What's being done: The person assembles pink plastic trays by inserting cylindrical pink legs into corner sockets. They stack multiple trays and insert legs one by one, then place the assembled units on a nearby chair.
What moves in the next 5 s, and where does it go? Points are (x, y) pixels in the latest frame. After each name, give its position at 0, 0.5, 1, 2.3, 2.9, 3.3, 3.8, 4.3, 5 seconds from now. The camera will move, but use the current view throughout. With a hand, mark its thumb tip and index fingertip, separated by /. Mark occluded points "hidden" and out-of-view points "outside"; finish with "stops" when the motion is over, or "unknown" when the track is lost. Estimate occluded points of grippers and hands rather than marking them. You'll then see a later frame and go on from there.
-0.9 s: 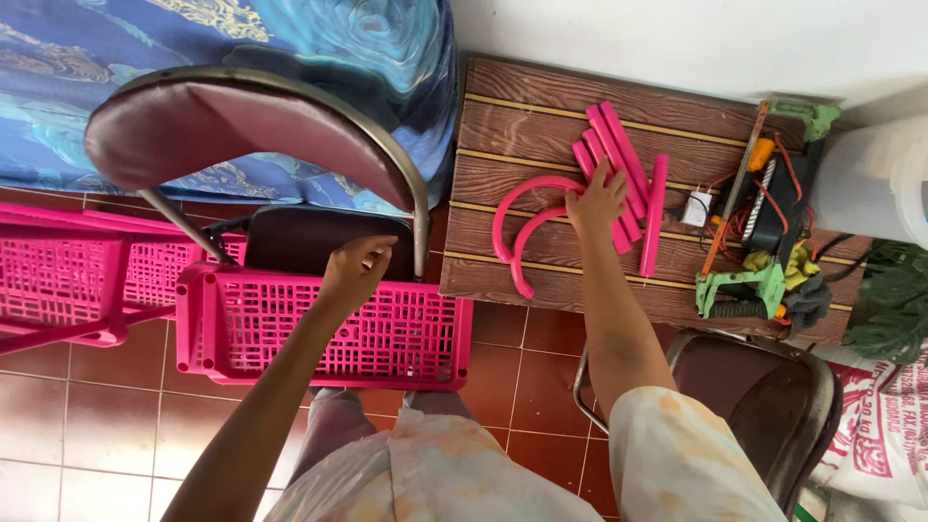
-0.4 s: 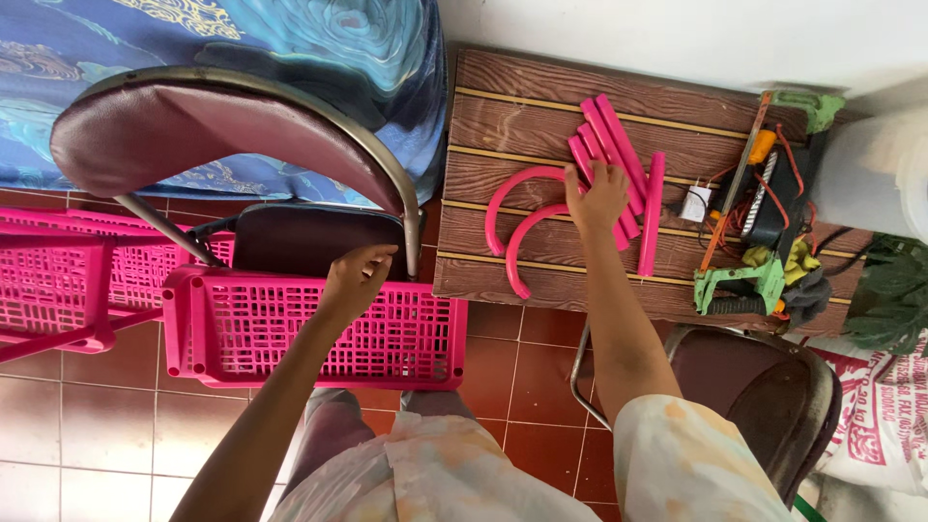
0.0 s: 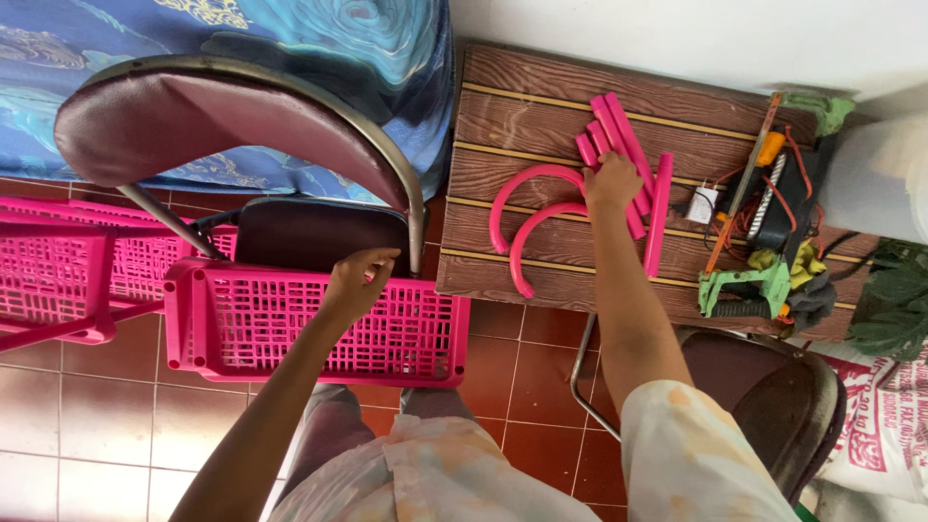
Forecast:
straight pink plastic leg: (605, 186) (608, 175) (506, 189) outside outside outside outside outside outside
left hand: (390, 266)/(395, 251) (386, 269)/(390, 254) (373, 279)/(384, 259) outside/(4, 456) outside (36, 325)/outside (44, 327)/(9, 278) (49, 329)/(14, 277) (55, 333)/(27, 283)
right hand: (585, 174)/(601, 165) (585, 155)/(601, 147) (484, 205)/(496, 199) outside outside outside outside outside (0, 302)/outside

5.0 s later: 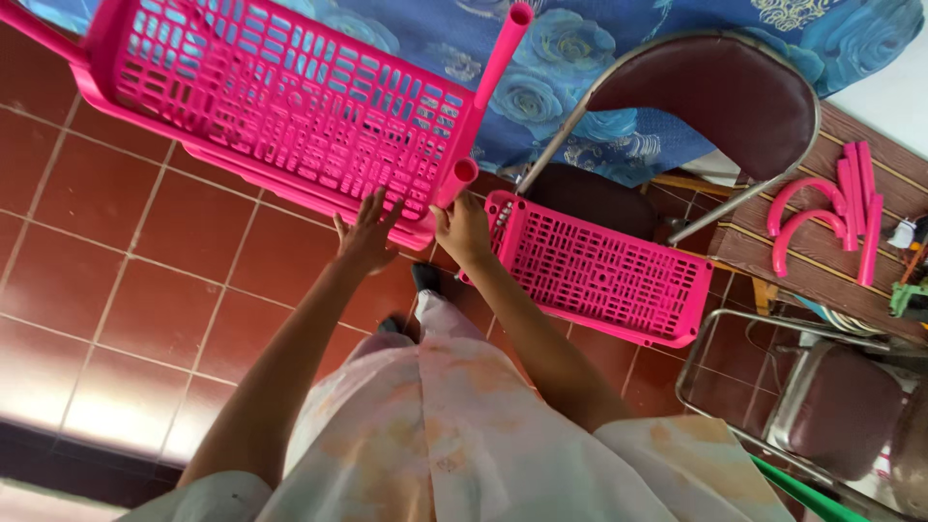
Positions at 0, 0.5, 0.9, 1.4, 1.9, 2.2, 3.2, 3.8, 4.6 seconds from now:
straight pink plastic leg: (454, 186) (491, 181) (491, 181) (491, 181) (491, 181) (491, 181) (491, 181) (491, 181) hidden
pink perforated plastic tray: (605, 276) (605, 276) (605, 276) (605, 276) (605, 276) (598, 268) (598, 265) (609, 285) (662, 156)
left hand: (396, 251)/(402, 201) (432, 270)/(433, 258) (481, 295)/(487, 286) (489, 271)/(485, 247) (485, 265)/(451, 231) (485, 267)/(456, 233) (495, 246)/(475, 236) (493, 267)/(479, 252) (406, 215)/(480, 137)
right hand: (433, 207)/(444, 195) (513, 231)/(539, 211) (629, 282)/(664, 275) (630, 294)/(676, 300) (621, 290)/(657, 291) (622, 290)/(665, 295) (665, 297)/(668, 305) (681, 308)/(682, 309) (775, 245)/(756, 237)

